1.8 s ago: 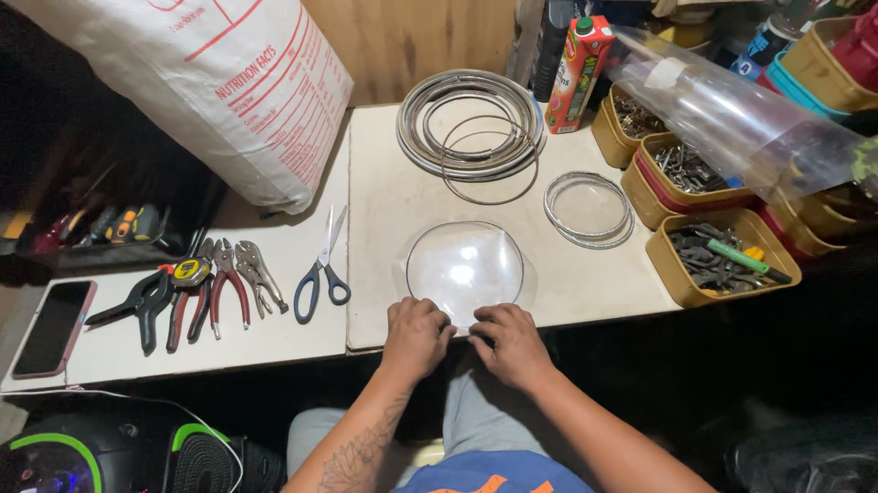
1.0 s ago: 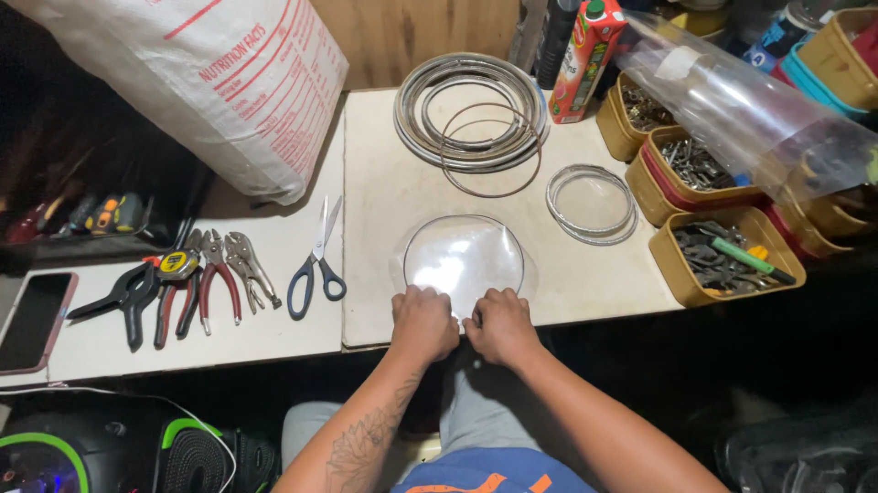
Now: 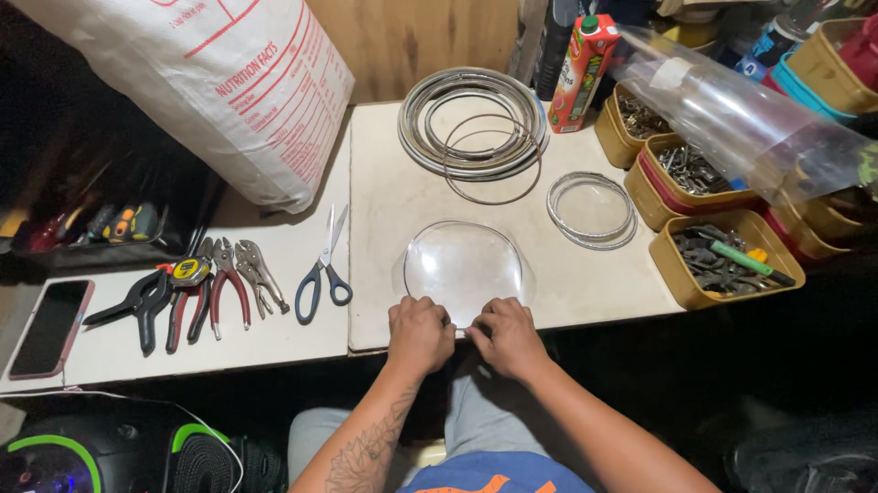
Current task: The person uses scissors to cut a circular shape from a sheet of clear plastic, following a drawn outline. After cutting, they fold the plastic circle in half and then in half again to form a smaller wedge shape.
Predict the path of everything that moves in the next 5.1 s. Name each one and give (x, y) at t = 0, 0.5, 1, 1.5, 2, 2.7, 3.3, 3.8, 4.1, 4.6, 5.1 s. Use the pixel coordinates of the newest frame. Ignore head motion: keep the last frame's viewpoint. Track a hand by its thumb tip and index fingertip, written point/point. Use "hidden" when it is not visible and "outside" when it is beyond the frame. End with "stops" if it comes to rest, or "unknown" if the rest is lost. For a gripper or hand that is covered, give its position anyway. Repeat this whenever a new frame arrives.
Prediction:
right hand: (471, 330)/(477, 331) (462, 323)/(471, 322) (476, 344)/(475, 333) (475, 331)/(484, 331) (475, 325)/(483, 328) (477, 344)/(477, 336) (471, 332)/(475, 330) (469, 324)/(479, 324) (481, 350)/(478, 332) (484, 338)/(485, 332) (478, 325)/(491, 327)

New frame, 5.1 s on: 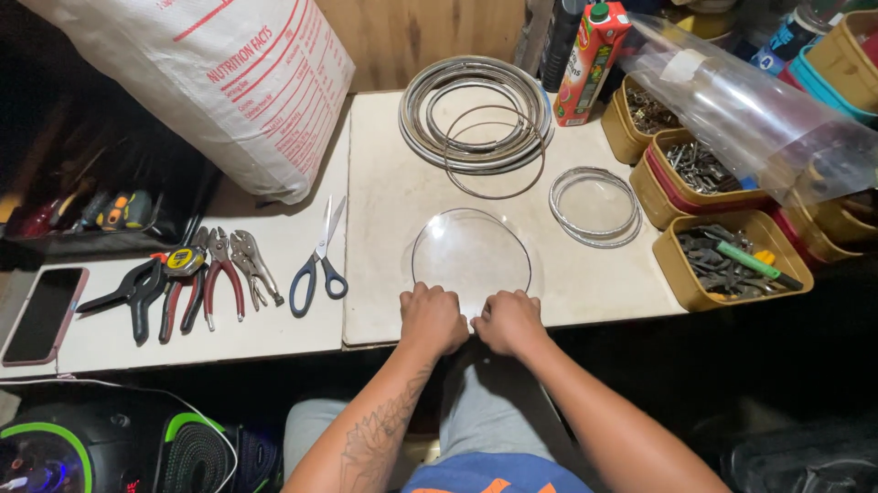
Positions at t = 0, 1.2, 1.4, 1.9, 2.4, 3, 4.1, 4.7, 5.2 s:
left hand: (461, 320)/(453, 316) (453, 323)/(444, 321) (452, 320)/(444, 318) (443, 328)/(444, 324) (460, 323)/(450, 321) (447, 322)/(440, 316) (450, 319)/(441, 314) (444, 328)/(438, 323) (448, 321)/(439, 321)
right hand: (476, 321)/(489, 323) (469, 324)/(479, 325) (467, 319)/(477, 324) (480, 345)/(475, 327) (477, 324)/(484, 324) (472, 329)/(475, 323) (462, 318)/(475, 318) (469, 336)/(470, 327) (465, 325)/(475, 326)

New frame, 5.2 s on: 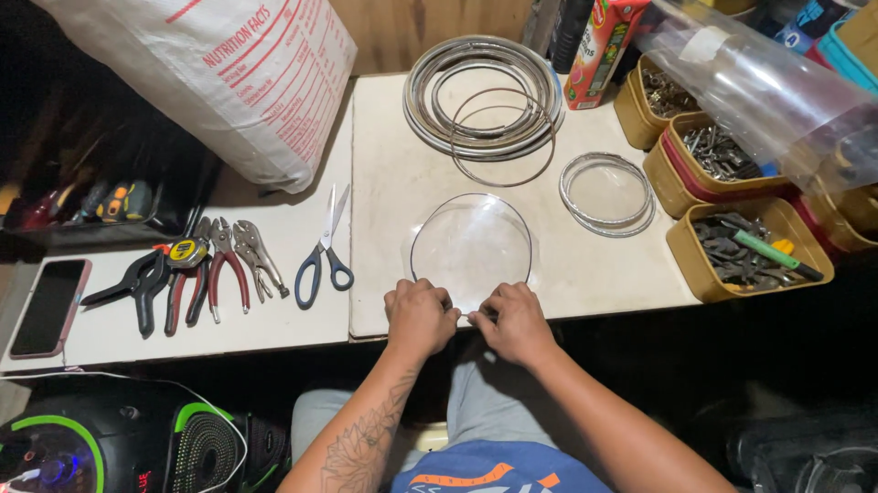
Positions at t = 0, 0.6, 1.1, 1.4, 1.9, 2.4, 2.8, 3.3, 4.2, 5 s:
left hand: (457, 313)/(447, 313) (454, 316)/(460, 297) (459, 323)/(455, 317) (462, 317)/(452, 314) (455, 304)/(449, 306) (449, 315)/(449, 314) (464, 311)/(454, 307) (463, 305)/(454, 299) (458, 334)/(443, 314) (459, 347)/(453, 319)
right hand: (474, 316)/(484, 318) (466, 317)/(474, 310) (480, 333)/(479, 320) (479, 321)/(484, 318) (473, 306)/(484, 305) (483, 330)/(481, 317) (481, 315)/(487, 312) (475, 304)/(487, 306) (470, 333)/(468, 308) (482, 344)/(482, 310)

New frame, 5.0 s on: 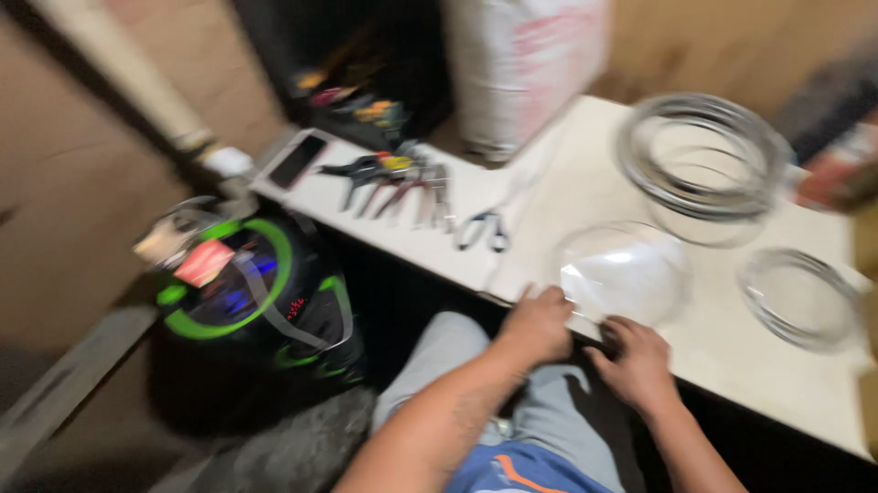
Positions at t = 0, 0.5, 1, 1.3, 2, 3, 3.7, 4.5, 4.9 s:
clear plastic circle with wire ring: (621, 277) (617, 264) (619, 264) (617, 261) (617, 263) (611, 262) stops
left hand: (569, 340)/(575, 314) (579, 322)/(578, 315) (588, 315)/(577, 311) (586, 312)/(576, 308) (577, 318)/(580, 311) (581, 311)/(571, 307) stops
right hand: (589, 350)/(603, 322) (597, 340)/(599, 323) (605, 326)/(610, 327) (600, 317)/(609, 326) (596, 339)/(600, 320) (598, 317)/(603, 323) (598, 326)/(600, 320) (597, 324)/(604, 327) (594, 317)/(605, 325)

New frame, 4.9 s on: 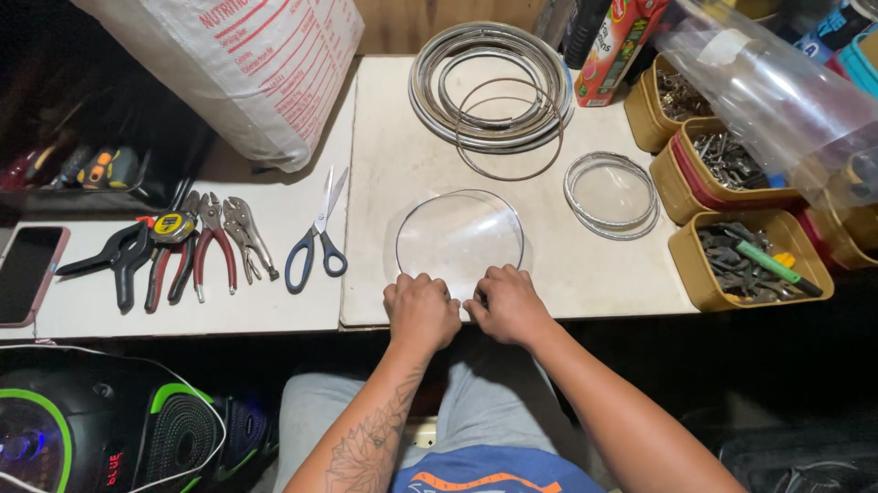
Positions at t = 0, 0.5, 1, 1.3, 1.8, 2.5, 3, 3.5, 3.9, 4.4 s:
left hand: (457, 304)/(444, 302) (443, 313)/(439, 305) (456, 317)/(447, 313) (454, 311)/(445, 310) (450, 308)/(443, 307) (453, 314)/(449, 310) (455, 306)/(446, 305) (452, 303)/(445, 299) (438, 317)/(435, 310) (456, 314)/(444, 310)
right hand: (469, 304)/(482, 306) (471, 329)/(467, 311) (476, 324)/(476, 315) (472, 315)/(479, 315) (467, 308)/(480, 311) (479, 332)/(475, 316) (475, 311)/(480, 312) (468, 303)/(480, 305) (478, 335)/(474, 318) (473, 320)/(477, 315)

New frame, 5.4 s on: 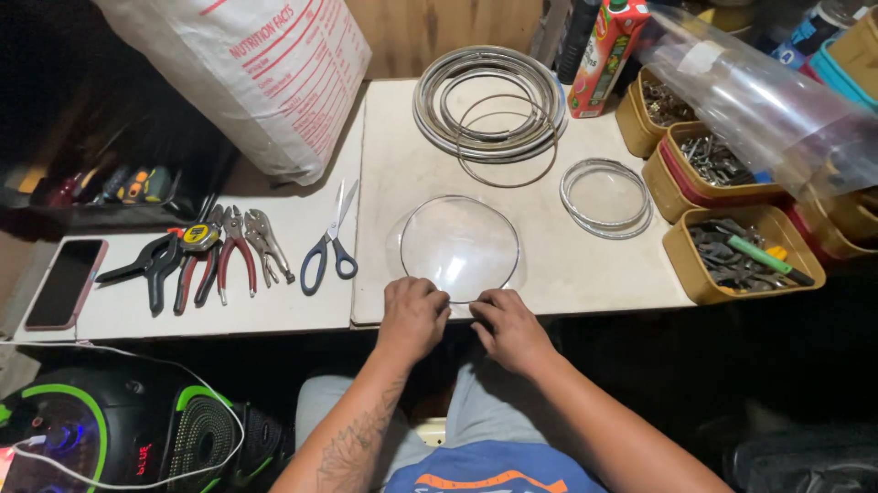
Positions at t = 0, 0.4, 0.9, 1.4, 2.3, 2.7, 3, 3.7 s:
right hand: (476, 325)/(472, 307) (472, 311)/(475, 305) (466, 299)/(477, 304) (473, 330)/(469, 315) (463, 307)/(477, 310) (476, 325)/(475, 312) (485, 321)/(482, 311) (473, 306)/(485, 305)

